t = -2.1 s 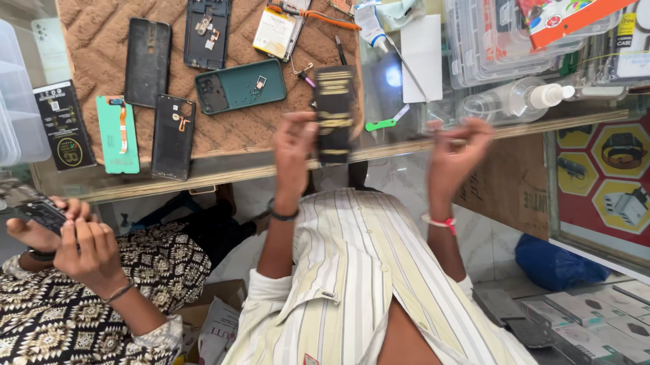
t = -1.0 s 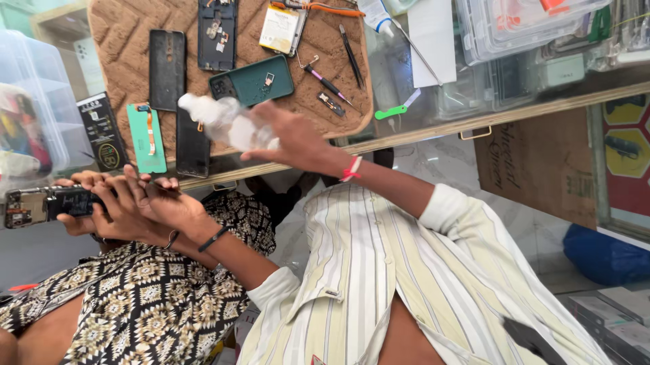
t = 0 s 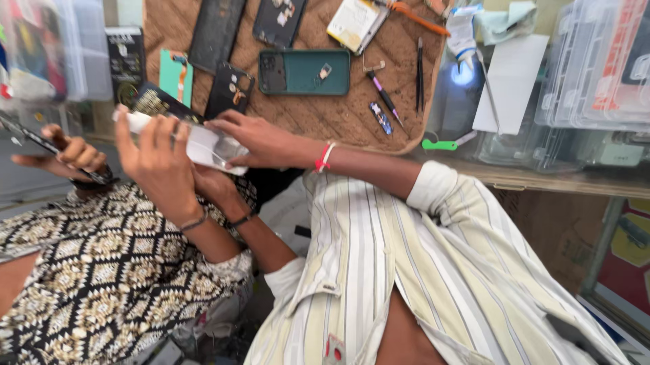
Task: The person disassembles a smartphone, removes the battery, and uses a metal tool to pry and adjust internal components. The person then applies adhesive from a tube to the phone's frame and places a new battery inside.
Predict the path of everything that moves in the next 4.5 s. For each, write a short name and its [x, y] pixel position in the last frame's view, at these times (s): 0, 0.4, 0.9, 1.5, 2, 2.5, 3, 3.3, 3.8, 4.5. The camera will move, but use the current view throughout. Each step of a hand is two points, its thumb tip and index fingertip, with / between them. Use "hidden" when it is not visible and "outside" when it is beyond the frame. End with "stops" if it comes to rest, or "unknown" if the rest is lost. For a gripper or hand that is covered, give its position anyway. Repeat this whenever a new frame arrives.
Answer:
black packet with gold lettering: [165, 105] [148, 116] [140, 116] [140, 108] stops
clear plastic spray bottle: [193, 144] [117, 149] stops
orange toothbrush: [414, 17] [414, 17] [414, 17] [414, 17] [414, 17] [414, 17] [414, 17] [414, 17] [414, 17] outside
white and blue glue tube: [462, 32] [462, 32] [462, 32] [462, 32] [462, 32] [462, 32] [462, 32] [462, 32] [462, 32] [442, 10]
left hand: [173, 128]/[141, 108] [83, 119]/[66, 106] [145, 128]/[117, 139] [319, 189]/[317, 191] [343, 184]/[338, 192] [328, 127]/[310, 101] [322, 125]/[305, 105] [308, 81]/[304, 71] [352, 9]/outside [356, 12]/outside
right hand: [230, 171]/[208, 123] [262, 165]/[252, 133] [315, 158]/[314, 142] [472, 257]/[432, 217] [476, 125]/[472, 130] [339, 146]/[342, 127] [336, 142]/[335, 126] [364, 120]/[360, 109] [401, 30]/[415, 25] outside

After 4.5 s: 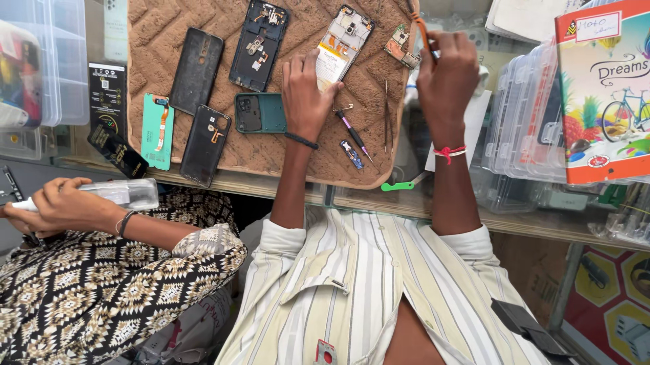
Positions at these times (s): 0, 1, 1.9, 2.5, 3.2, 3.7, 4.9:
orange toothbrush: [420, 26] [441, 22] [439, 17] [435, 13] [434, 13] [434, 12] [435, 7]
white and blue glue tube: [413, 86] [425, 75] stops
right hand: [425, 50]/[431, 36] [455, 38]/[459, 35] [456, 47]/[453, 44] [441, 51]/[439, 47] [446, 52]/[444, 48] [446, 50]/[445, 45] [443, 45]/[441, 42]

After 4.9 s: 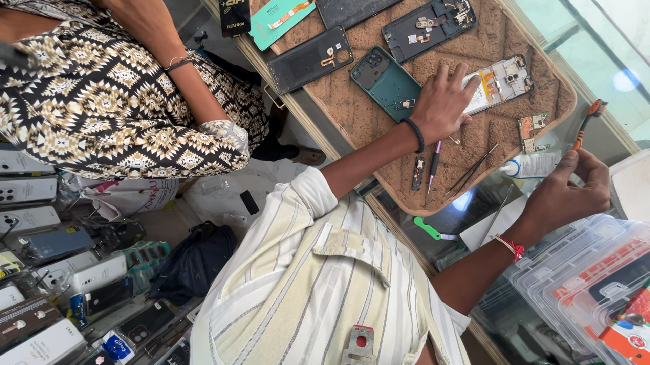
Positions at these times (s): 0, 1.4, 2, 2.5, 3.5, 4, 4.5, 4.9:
right hand: [573, 157]/[576, 155] [571, 157]/[575, 153] [570, 157]/[574, 153] [561, 158]/[564, 155] [573, 160]/[575, 159] [559, 157]/[563, 154] [575, 153]/[578, 154] [570, 161]/[574, 160]

